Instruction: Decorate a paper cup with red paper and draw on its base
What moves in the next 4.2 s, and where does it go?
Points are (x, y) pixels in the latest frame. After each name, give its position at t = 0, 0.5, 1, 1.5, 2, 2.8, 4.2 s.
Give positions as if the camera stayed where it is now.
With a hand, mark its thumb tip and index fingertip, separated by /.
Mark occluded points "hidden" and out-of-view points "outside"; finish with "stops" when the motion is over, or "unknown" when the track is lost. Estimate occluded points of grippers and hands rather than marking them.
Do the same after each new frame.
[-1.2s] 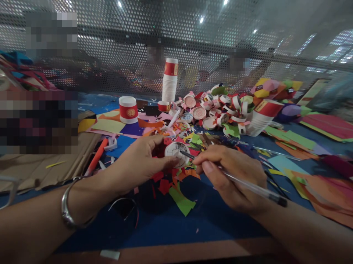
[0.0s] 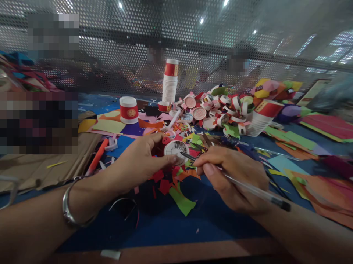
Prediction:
small red-trimmed paper cup with drawn base: (176, 153) (177, 157) (178, 159) stops
left hand: (184, 157)/(177, 153) (185, 162)/(175, 156) (184, 163)/(173, 159) (186, 164)/(173, 160) unknown

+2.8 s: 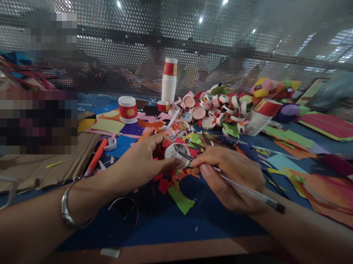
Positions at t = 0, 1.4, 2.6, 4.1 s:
left hand: (184, 162)/(175, 156) (186, 166)/(174, 159) (182, 159)/(172, 151) (185, 157)/(176, 147)

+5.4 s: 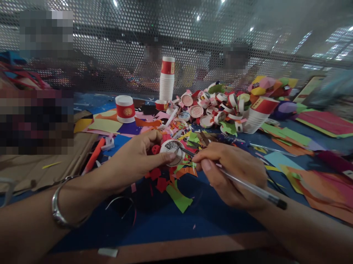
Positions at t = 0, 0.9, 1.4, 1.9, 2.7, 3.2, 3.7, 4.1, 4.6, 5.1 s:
small red-trimmed paper cup with drawn base: (172, 153) (172, 153) (173, 155) (174, 156) (176, 157) (180, 155) stops
clear pen with black end: (233, 177) (236, 178) (236, 181) (236, 182) (236, 183) (240, 182) (242, 180) (241, 180) (240, 181) (242, 183)
left hand: (182, 153)/(171, 150) (182, 158)/(171, 151) (179, 162)/(171, 153) (184, 162)/(172, 155) (182, 167)/(173, 158) (182, 159)/(181, 156) (186, 164)/(185, 159) (185, 165)/(186, 160) (184, 166)/(184, 164) (182, 165)/(184, 161)

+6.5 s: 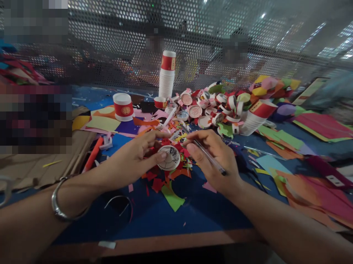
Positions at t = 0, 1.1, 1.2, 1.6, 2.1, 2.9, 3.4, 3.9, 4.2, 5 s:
small red-trimmed paper cup with drawn base: (168, 158) (166, 150) (165, 150) (165, 153) (166, 158) (168, 159) (171, 160) (174, 163) (174, 163) (173, 158)
clear pen with black end: (208, 155) (208, 152) (217, 149) (220, 165) (215, 162) (220, 166) (222, 168) stops
left hand: (170, 153)/(173, 139) (167, 156)/(165, 142) (166, 152)/(165, 143) (166, 155)/(167, 146) (166, 158)/(166, 148) (169, 161)/(168, 150) (171, 161)/(170, 150) (174, 163)/(173, 154) (174, 163)/(173, 154) (174, 159)/(171, 148)
right hand: (187, 148)/(187, 140) (191, 147)/(187, 138) (200, 146)/(193, 137) (199, 161)/(187, 156) (197, 158)/(184, 157) (200, 161)/(187, 160) (201, 164)/(188, 160) (201, 164)/(189, 162) stops

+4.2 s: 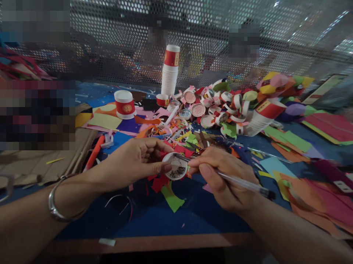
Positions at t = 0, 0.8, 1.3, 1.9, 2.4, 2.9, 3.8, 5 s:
small red-trimmed paper cup with drawn base: (175, 165) (174, 159) (175, 161) (174, 159) (175, 161) (175, 157) stops
clear pen with black end: (225, 175) (225, 175) (227, 176) (228, 176) (230, 175) (231, 174) (234, 176) (235, 174)
left hand: (175, 165)/(174, 155) (175, 161)/(172, 149) stops
right hand: (202, 168)/(189, 165) (203, 168)/(189, 167) (204, 167)/(190, 165) (204, 166)/(191, 163) (205, 165)/(192, 163) (208, 164)/(196, 162) stops

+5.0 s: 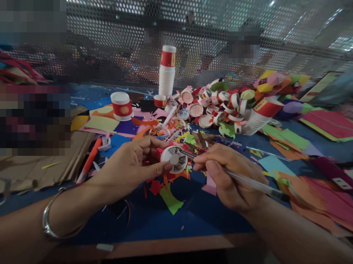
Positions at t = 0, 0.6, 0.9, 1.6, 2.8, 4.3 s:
small red-trimmed paper cup with drawn base: (174, 159) (174, 161) (174, 160) (175, 162) (176, 166) (175, 162)
clear pen with black end: (233, 175) (235, 179) (233, 183) (233, 184) (234, 185) (235, 187)
left hand: (177, 166)/(171, 150) (177, 167)/(171, 152) (177, 167)/(171, 150) (178, 167)/(172, 153) (179, 173)/(175, 158) (177, 168)/(172, 153)
right hand: (208, 165)/(194, 163) (209, 167)/(194, 165) (206, 170)/(191, 169) (205, 171)/(192, 168) (204, 172)/(191, 170) (206, 173)/(190, 171)

